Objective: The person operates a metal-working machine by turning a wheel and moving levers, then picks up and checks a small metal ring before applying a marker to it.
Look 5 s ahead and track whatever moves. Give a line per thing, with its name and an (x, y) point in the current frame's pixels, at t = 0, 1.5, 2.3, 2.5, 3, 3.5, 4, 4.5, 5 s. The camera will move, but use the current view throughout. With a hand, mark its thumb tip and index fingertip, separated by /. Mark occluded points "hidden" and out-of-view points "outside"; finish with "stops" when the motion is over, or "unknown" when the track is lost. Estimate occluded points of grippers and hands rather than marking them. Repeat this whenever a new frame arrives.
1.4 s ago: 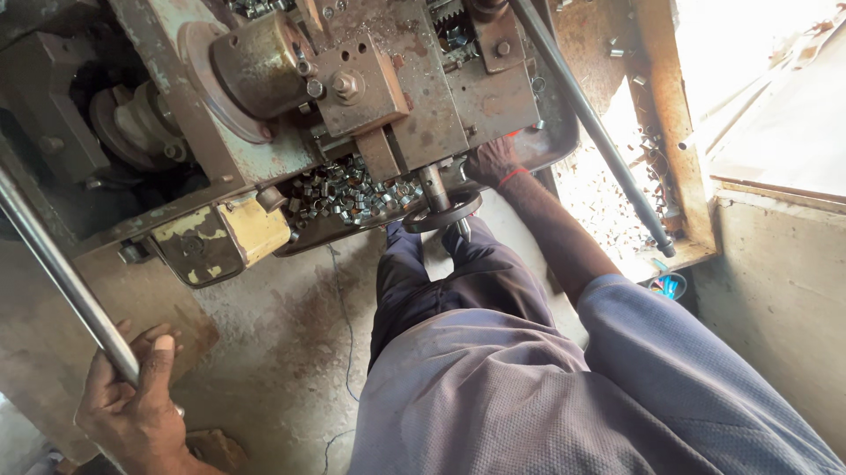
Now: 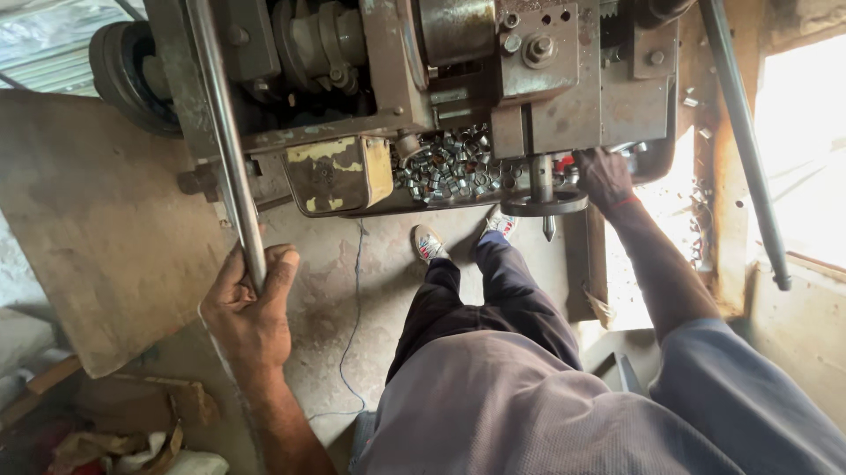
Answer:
long shiny steel lever with red ornament: (218, 119) (200, 123) (206, 109) (214, 104) (214, 110) (211, 111) (210, 116) (210, 126) (199, 159)
short steel pipe: hidden (426, 182) hidden hidden hidden hidden hidden (481, 166) (438, 227)
left hand: (290, 257)/(260, 227) (273, 269)/(243, 234) (281, 266)/(250, 236) (284, 268)/(255, 238) (287, 270)/(259, 239) (281, 270)/(255, 240) (278, 271)/(250, 238) (272, 270)/(246, 236) (260, 274)/(243, 244)
right hand: (583, 164)/(577, 147) (432, 190)/(442, 182) (434, 154)/(451, 150) (489, 167)/(507, 169) (449, 142)/(458, 145) (448, 149)/(454, 143) (494, 155)/(491, 161) (478, 180)/(486, 186) (457, 237)/(431, 250)

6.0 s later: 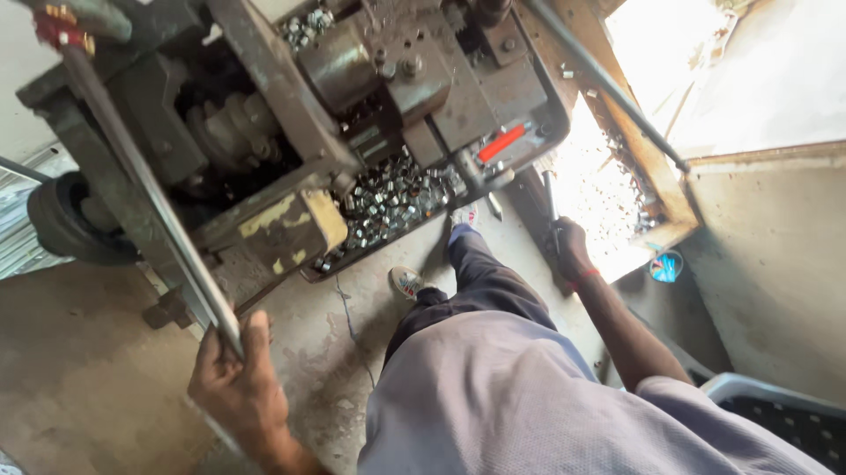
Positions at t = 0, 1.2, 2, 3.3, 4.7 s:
long shiny steel lever with red ornament: (148, 198) (160, 211) (176, 200) stops
short steel pipe: (551, 205) (551, 136) (556, 141) stops
right hand: (558, 222)/(551, 226) (544, 152)/(557, 124) (576, 70)/(572, 73) outside outside

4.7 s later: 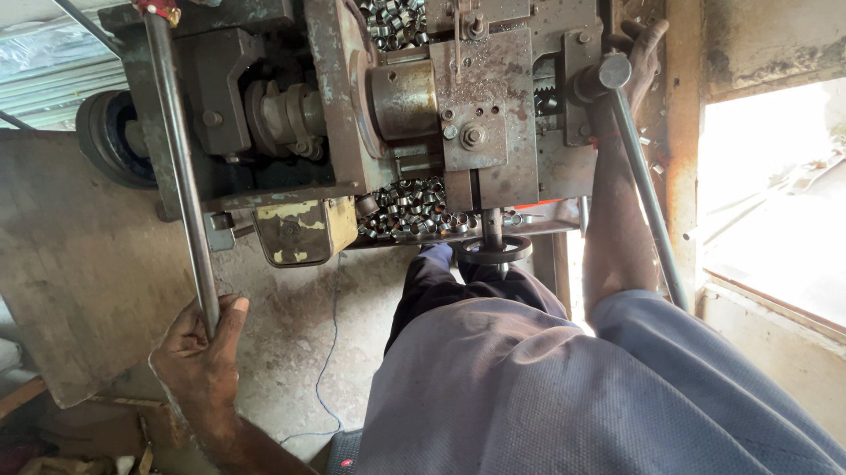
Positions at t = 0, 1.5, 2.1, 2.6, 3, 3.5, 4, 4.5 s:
long shiny steel lever with red ornament: (182, 169) (188, 172) (187, 173) (187, 173) (182, 176) (191, 185) (175, 198) (150, 182)
small metal ring: hidden (544, 74) (544, 74) (544, 74) (544, 74) (549, 115) hidden hidden
left hand: (240, 303)/(226, 295) (245, 303)/(228, 292) (245, 303)/(224, 288) (245, 304)/(229, 292) (243, 305)/(223, 291) (244, 310)/(223, 295) (230, 320)/(204, 299) (204, 320)/(206, 308)
right hand: (662, 30)/(622, 25) (665, 31)/(602, 48) (666, 35)/(626, 23) (605, 100)/(592, 100) (543, 125)/(555, 94) (548, 132)/(546, 115) (419, 257)/(410, 252) (404, 172)/(404, 164)

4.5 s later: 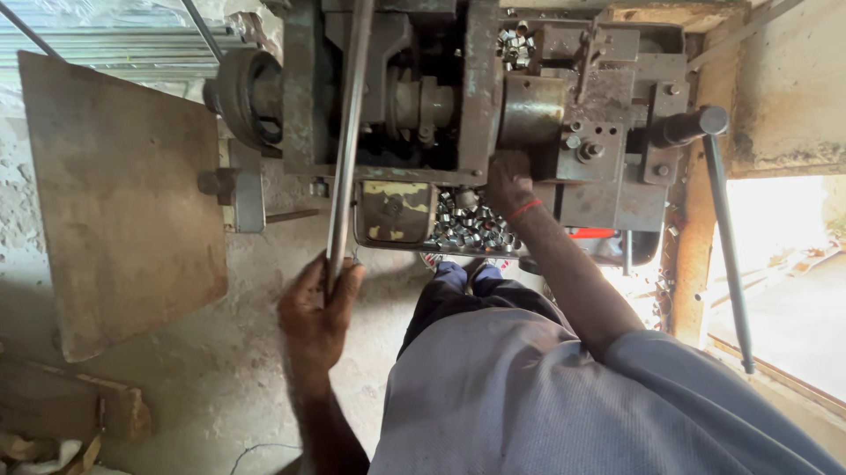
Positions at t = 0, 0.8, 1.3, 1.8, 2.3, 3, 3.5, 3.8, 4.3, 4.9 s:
long shiny steel lever with red ornament: (350, 129) (341, 130) (351, 127) (346, 124) (286, 68) stops
dark feed lever with round hub: (728, 244) (728, 244) (736, 190) (728, 234) (649, 207) (639, 191) (629, 177) (622, 167) (612, 176) (639, 187)
left hand: (357, 271)/(350, 262) (340, 255)/(339, 247) (364, 263)/(351, 250) (356, 263)/(340, 241) (363, 222)/(324, 190) outside outside outside outside outside
right hand: (492, 180)/(489, 173) (480, 173)/(482, 164) (656, 178)/(701, 184) (692, 193)/(716, 192) (668, 196)/(688, 195) (657, 182)/(683, 149) (631, 197)/(635, 177) (625, 184)/(621, 173) (626, 184)/(621, 171) (675, 212)/(733, 160)

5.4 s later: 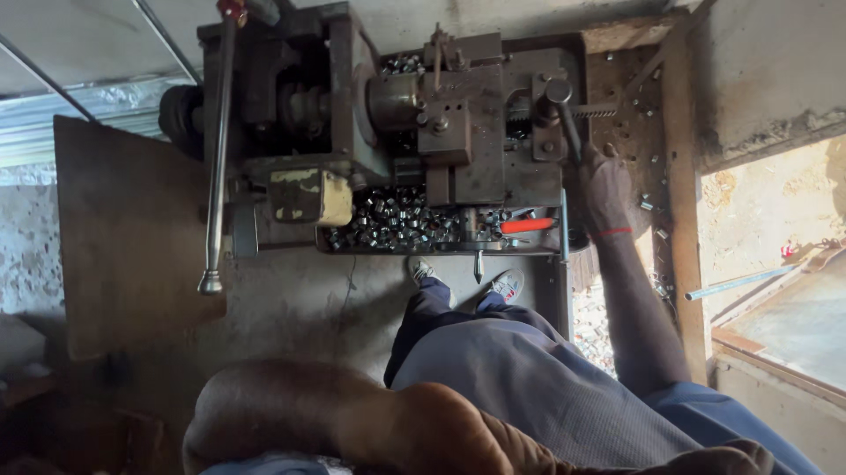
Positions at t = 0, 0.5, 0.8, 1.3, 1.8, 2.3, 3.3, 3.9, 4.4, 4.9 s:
long shiny steel lever with red ornament: (218, 148) (218, 148) (218, 148) (240, 147) (259, 166) (269, 188) (266, 227) (257, 215) (253, 208) (246, 206)
dark feed lever with round hub: (586, 178) (593, 177) (592, 178) (620, 205) (629, 212) (631, 216) (621, 220) stops
left hand: (439, 285)/(442, 238) (230, 279)/(207, 251) (201, 276)/(176, 262) (233, 252)/(240, 244) (261, 275)/(263, 271) (273, 301)/(269, 297) (274, 345)/(269, 343) (267, 334)/(260, 340) (264, 326)/(257, 332) (262, 328)/(254, 331)
right hand: (566, 166)/(580, 164) (559, 164)/(589, 182) (546, 176)/(586, 174) (573, 173)/(598, 175) (589, 185)/(614, 206) (592, 190)/(613, 211) (583, 191)/(613, 215) (578, 192)/(608, 212) stops

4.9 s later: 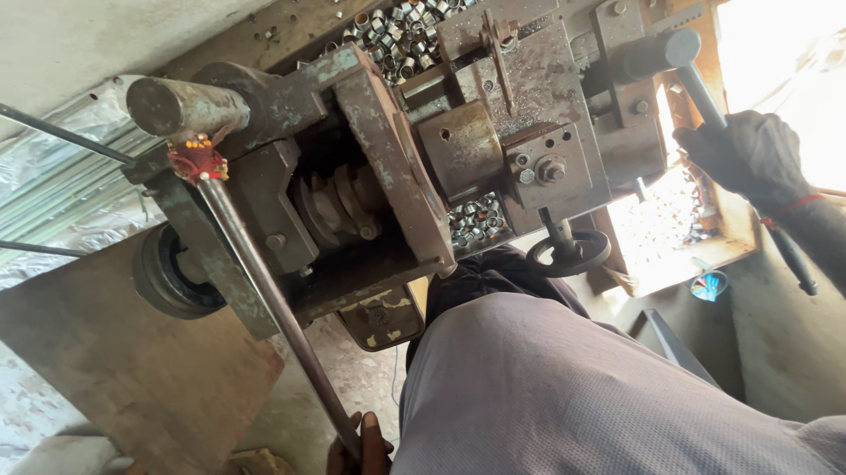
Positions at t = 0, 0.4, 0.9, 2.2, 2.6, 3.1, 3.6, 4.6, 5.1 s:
long shiny steel lever with red ornament: (274, 301) (273, 305) (285, 302) (309, 286) (327, 282) (346, 271) (350, 272) (351, 279) (352, 270)
dark feed lever with round hub: (744, 172) (747, 170) (749, 169) (765, 171) (781, 174) (787, 177) (782, 175) stops
left hand: (373, 422)/(358, 422) (372, 422)/(361, 422) (378, 424)/(367, 424) (386, 419)/(373, 413) (383, 416)/(368, 413) stops
right hand: (682, 141)/(712, 160) (683, 138)/(715, 163) (683, 143)/(718, 164) (701, 144)/(717, 158) (709, 150)/(722, 165) (717, 152)/(729, 169) (715, 147)/(728, 164) stops

